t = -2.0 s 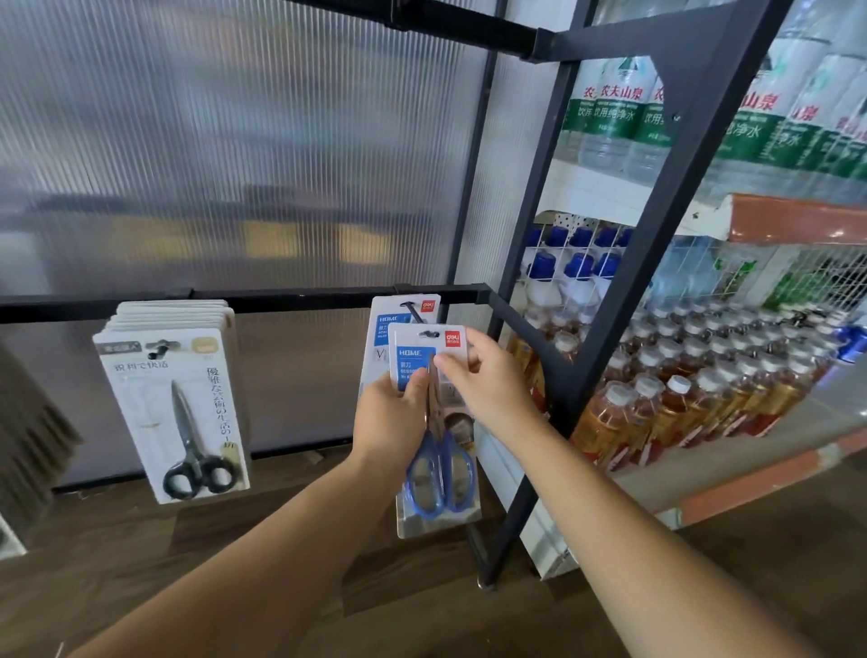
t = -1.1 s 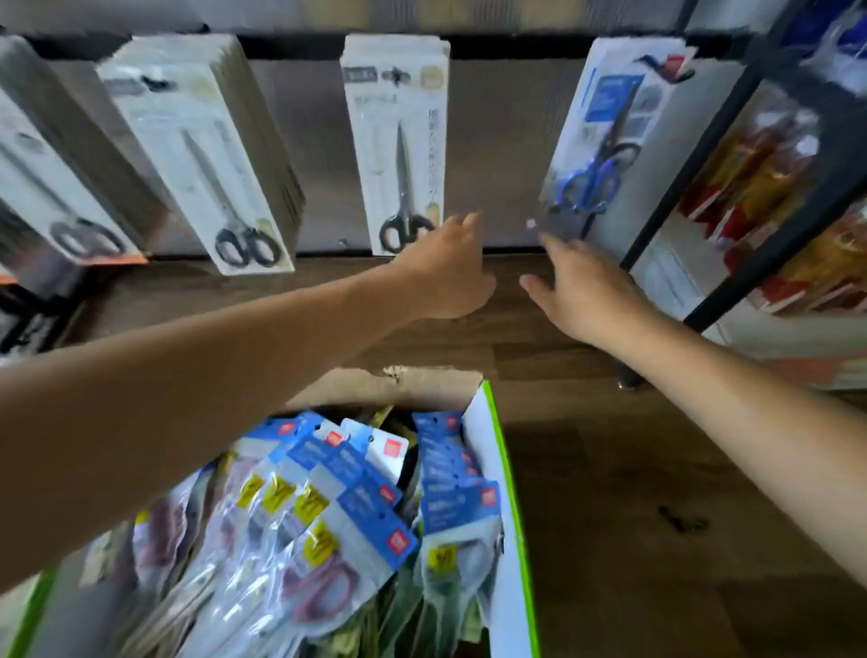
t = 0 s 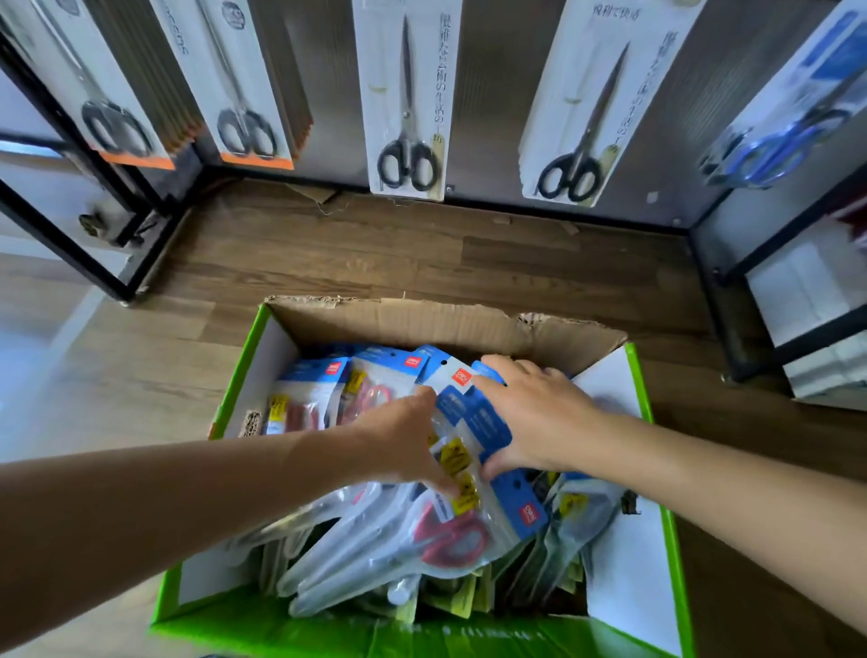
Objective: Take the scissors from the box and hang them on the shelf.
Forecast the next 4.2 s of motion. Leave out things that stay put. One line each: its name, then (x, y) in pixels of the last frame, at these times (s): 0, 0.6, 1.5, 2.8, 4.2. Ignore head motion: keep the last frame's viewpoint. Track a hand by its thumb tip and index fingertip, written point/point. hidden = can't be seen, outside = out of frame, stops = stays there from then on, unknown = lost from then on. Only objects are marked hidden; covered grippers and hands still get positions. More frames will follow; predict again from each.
pink-handled scissors pack: (440, 536) (415, 393) (381, 526) (390, 334) (388, 345)
black-handled scissors pack: hidden (406, 299) (425, 399) hidden hidden
left hand: (461, 490)/(432, 424) (402, 315)/(404, 317) (413, 404)/(424, 362) (370, 303)/(386, 300) (313, 372)/(320, 361)
right hand: (474, 480)/(473, 382) (449, 326)/(461, 310) (448, 499)/(453, 453) (367, 363)/(375, 327) (364, 397)/(346, 369)

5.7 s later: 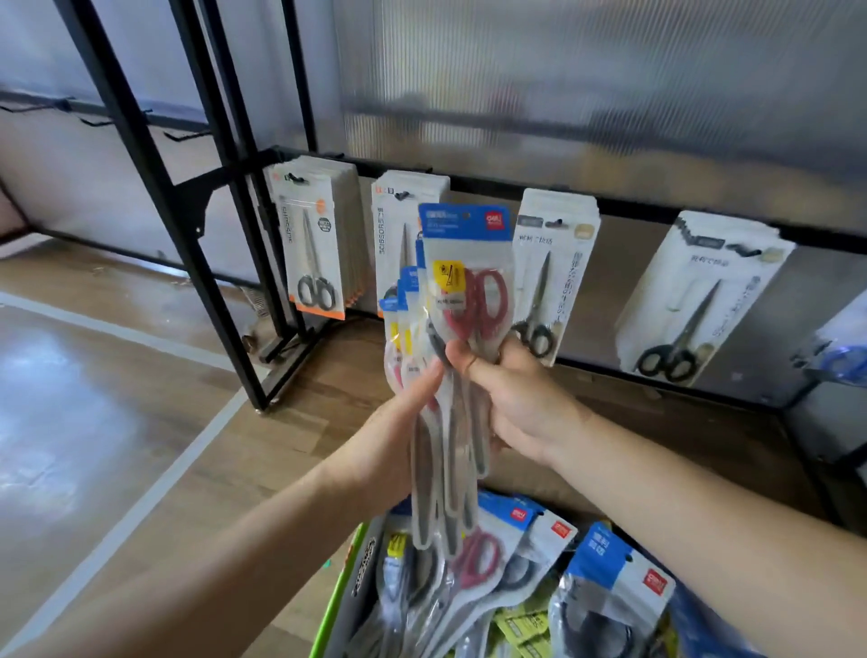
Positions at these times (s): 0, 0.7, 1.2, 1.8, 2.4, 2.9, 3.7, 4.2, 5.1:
pink-handled scissors pack: (470, 323) (404, 216) (297, 16) outside outside outside hidden hidden hidden
black-handled scissors pack: (433, 353) (354, 230) (242, 37) outside outside outside outside outside outside
black-handled scissors pack: hidden (335, 226) (215, 38) outside outside outside outside outside outside
pink-handled scissors pack: hidden (314, 230) (192, 44) outside outside outside outside outside outside
pink-handled scissors pack: hidden (294, 221) (166, 22) outside outside outside outside outside outside
left hand: (444, 358)/(484, 366) (389, 260)/(399, 244) (284, 71)/(287, 57) outside outside (242, 4)/(244, 4) outside outside outside
right hand: (443, 351)/(438, 323) (416, 142)/(422, 149) outside outside outside outside outside outside outside

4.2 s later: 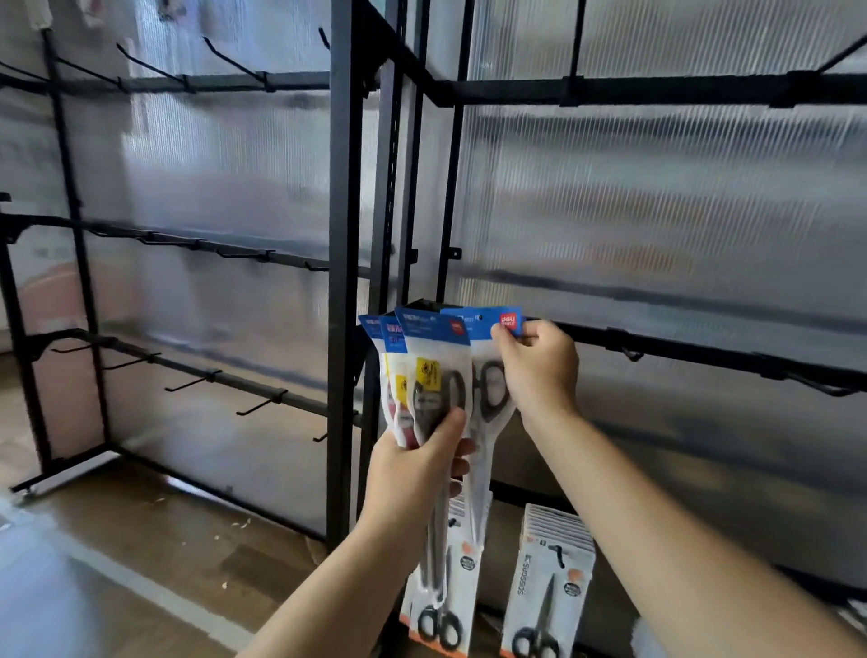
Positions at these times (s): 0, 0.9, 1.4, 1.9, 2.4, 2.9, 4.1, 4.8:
black-handled scissors pack: (438, 410) (433, 418) (450, 406) (485, 406) (486, 407) (494, 383) hidden hidden
pink-handled scissors pack: (404, 410) (398, 408) (412, 396) (413, 397) (410, 408) (429, 412) (470, 400) (486, 399)
pink-handled scissors pack: (385, 400) (379, 395) (390, 384) (380, 382) (374, 390) (388, 389) (394, 374) (413, 380)
left hand: (461, 412)/(464, 422) (453, 424)/(450, 418) (479, 419)/(470, 398) (433, 388)/(443, 392) (429, 392)/(434, 391) (449, 403)/(454, 408) (418, 360)/(433, 362) (433, 373)/(450, 381)
right hand: (503, 323)/(509, 328) (506, 328)/(518, 339) (469, 350)/(471, 351) (511, 328)/(509, 353) (516, 327)/(515, 354) (512, 330)/(520, 348) (495, 317)/(493, 341) (511, 328)/(511, 355)

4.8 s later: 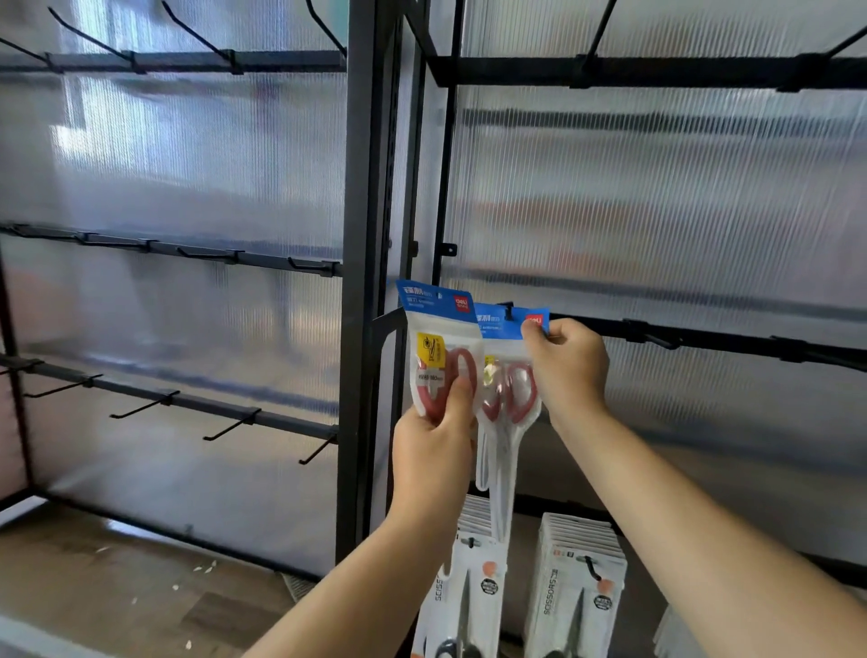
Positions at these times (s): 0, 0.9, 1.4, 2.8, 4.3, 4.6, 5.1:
pink-handled scissors pack: (444, 380) (506, 398) (515, 388) (528, 509) hidden hidden hidden
left hand: (467, 370)/(481, 380) (529, 399)/(510, 369) (512, 365)/(496, 291) outside outside outside outside
right hand: (531, 321)/(533, 351) (520, 323)/(535, 304) (521, 315)/(537, 292) outside outside outside outside

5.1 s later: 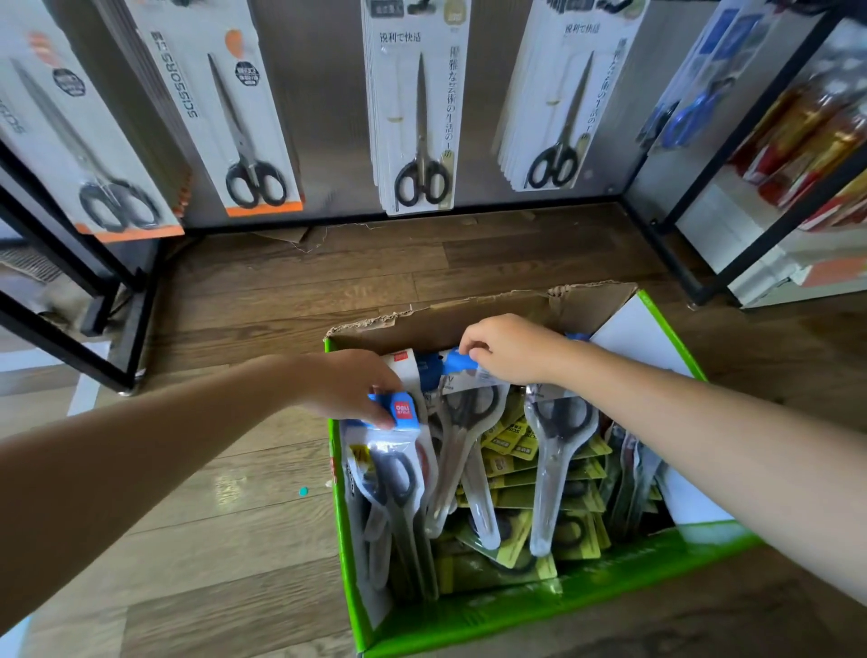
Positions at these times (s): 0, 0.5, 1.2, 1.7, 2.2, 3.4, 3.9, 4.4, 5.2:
black-handled scissors pack: hidden hidden hidden (651, 440) (642, 422) (647, 451) (646, 426) (547, 344) (410, 352)
bunch of packaged scissors: (393, 475) (451, 440) (591, 418) (560, 483) (562, 441) (568, 453) (558, 452) (515, 386) (339, 340)
left hand: (395, 424)/(390, 420) (460, 359)/(459, 350) (583, 339)/(572, 322) (571, 397)/(549, 384) (548, 337)/(529, 334) (563, 345)/(542, 349) (548, 335)/(528, 346) (480, 267)/(470, 286) (375, 226)/(393, 255)
right hand: (472, 348)/(459, 356) (506, 340)/(492, 344) (617, 368)/(601, 362) (643, 420)/(611, 373) (624, 385)/(641, 373) (645, 420)/(620, 384) (646, 387)/(656, 377) (517, 295)/(518, 277) (389, 292)/(415, 269)

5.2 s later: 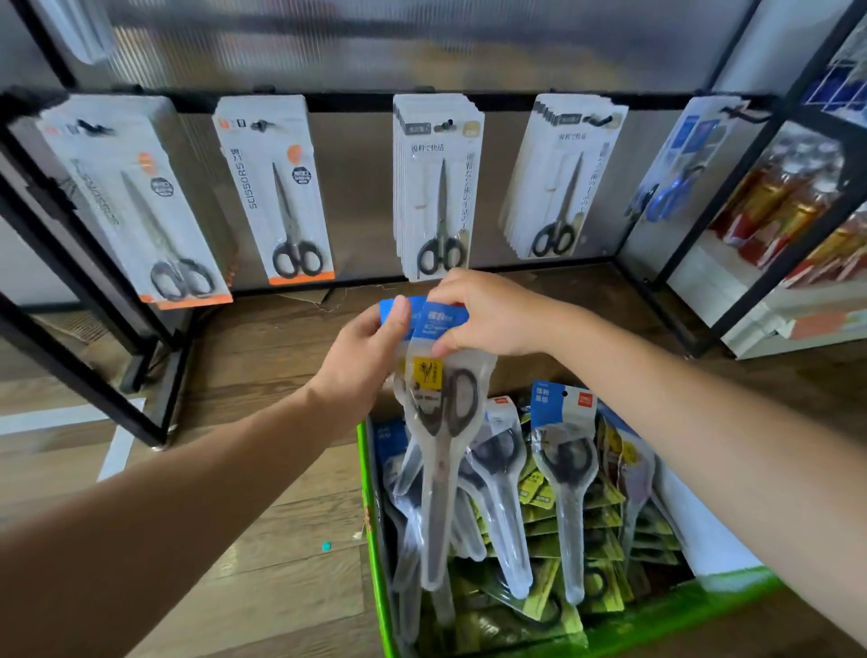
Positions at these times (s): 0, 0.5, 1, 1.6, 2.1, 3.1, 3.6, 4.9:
black-handled scissors pack: (442, 407) (432, 333) (330, 241) outside outside outside outside hidden
bunch of packaged scissors: (409, 400) (393, 326) (275, 234) outside hidden hidden hidden outside
left hand: (413, 299)/(425, 322) (450, 326)/(453, 301) (355, 259)/(355, 226) outside outside outside outside outside
right hand: (423, 354)/(444, 334) (410, 268)/(425, 253) (308, 144)/(343, 107) outside outside outside outside outside

